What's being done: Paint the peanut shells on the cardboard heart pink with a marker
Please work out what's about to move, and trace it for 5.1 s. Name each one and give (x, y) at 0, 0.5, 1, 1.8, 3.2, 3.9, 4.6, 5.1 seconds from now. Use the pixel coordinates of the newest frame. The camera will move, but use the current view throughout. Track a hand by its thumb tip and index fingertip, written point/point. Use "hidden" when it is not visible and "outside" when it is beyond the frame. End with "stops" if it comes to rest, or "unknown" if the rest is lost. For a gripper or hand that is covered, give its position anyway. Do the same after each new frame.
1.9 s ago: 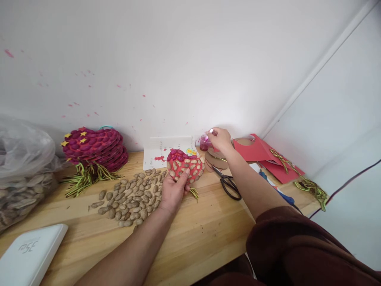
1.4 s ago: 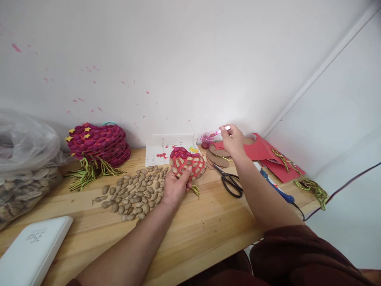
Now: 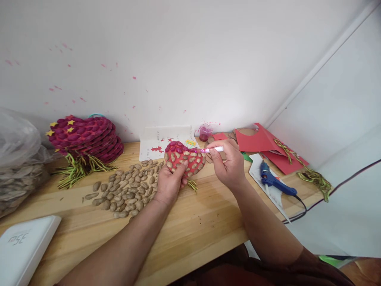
white and pink paint marker: (208, 150) (210, 149) (209, 150) (210, 148) (211, 147) (213, 146) (217, 145) (219, 145)
right hand: (213, 149)/(209, 150) (215, 148)/(211, 148) (215, 149)/(210, 148) (217, 147)/(213, 148) (216, 148)/(212, 147) (220, 146)/(215, 146) (224, 144)/(220, 144) (226, 144)/(221, 144)

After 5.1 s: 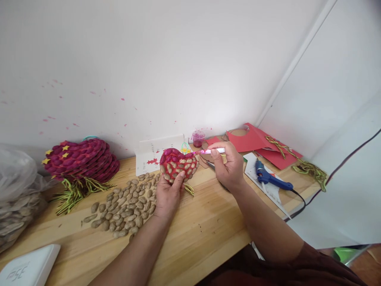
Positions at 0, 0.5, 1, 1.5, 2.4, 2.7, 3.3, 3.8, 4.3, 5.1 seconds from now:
white and pink paint marker: (208, 152) (210, 151) (209, 151) (210, 150) (208, 153) (207, 154) (210, 157) (215, 154) (216, 151) (218, 150)
left hand: (187, 170)/(178, 175) (187, 170)/(179, 175) (187, 171)/(179, 175) (184, 169)/(177, 176) (177, 168)/(171, 172) (175, 166)/(169, 171) (177, 166)/(171, 174) (179, 167)/(173, 175) (178, 166)/(174, 174) (180, 169)/(177, 179)
right hand: (214, 150)/(210, 150) (216, 149)/(212, 149) (215, 149)/(211, 149) (216, 149)/(212, 148) (215, 150)/(211, 150) (215, 151)/(210, 152) (217, 156)/(212, 154) (223, 150)/(217, 151) (226, 147)/(219, 149) (228, 143)/(221, 146)

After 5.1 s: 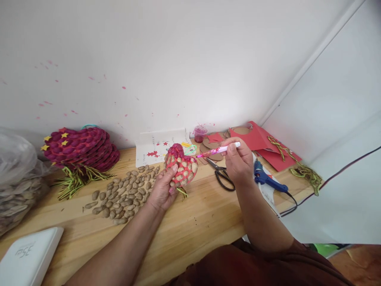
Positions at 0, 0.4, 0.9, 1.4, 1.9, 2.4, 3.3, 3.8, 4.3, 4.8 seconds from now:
white and pink paint marker: (219, 150) (219, 151) (217, 152) (213, 151) (211, 151) (208, 156) (203, 158) (201, 158) (199, 159) (202, 156)
right hand: (231, 144)/(222, 146) (230, 144)/(222, 148) (228, 144)/(220, 150) (220, 147)/(215, 149) (217, 147)/(213, 148) (207, 152)/(211, 155) (201, 158)/(200, 158) (200, 158)/(199, 159) (198, 160)/(196, 160) (202, 155)/(200, 156)

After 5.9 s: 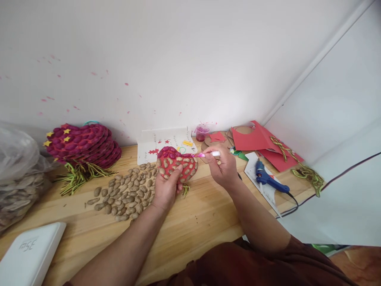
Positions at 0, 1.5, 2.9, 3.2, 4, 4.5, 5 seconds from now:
right hand: (207, 153)/(205, 155) (215, 148)/(212, 150) (216, 148)/(213, 149) (215, 148)/(213, 149) (217, 148)/(213, 151) (213, 150)/(210, 153) (213, 151)/(210, 154)

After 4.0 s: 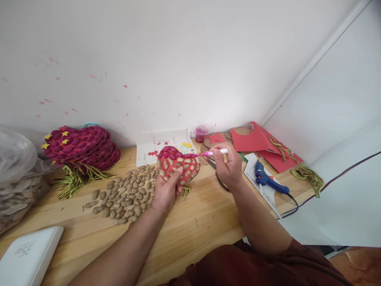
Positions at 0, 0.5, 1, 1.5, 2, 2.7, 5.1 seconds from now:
white and pink paint marker: (212, 153) (210, 155) (208, 155) (208, 156) (203, 158) (201, 162) hidden
right hand: (216, 149)/(212, 152) (212, 152)/(209, 154) (212, 152)/(209, 155) (210, 153)/(208, 157) (203, 158)/(200, 159) (201, 161)/(199, 163) unknown

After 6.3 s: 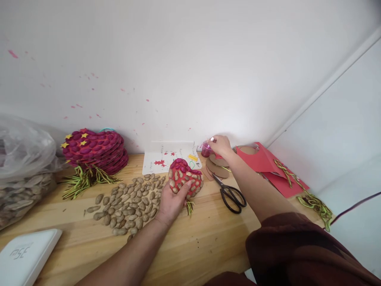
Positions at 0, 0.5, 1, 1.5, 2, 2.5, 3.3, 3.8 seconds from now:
white and pink paint marker: (210, 142) (213, 139) (228, 151) (218, 169) (216, 171) (217, 169) (217, 172) (216, 175)
right hand: (207, 140)/(209, 144) (211, 139)/(212, 143) (230, 144)/(225, 149) (223, 165)/(217, 166) (221, 167)/(217, 168) (222, 166)/(218, 166) (220, 169)/(216, 171) (215, 174)/(212, 175)

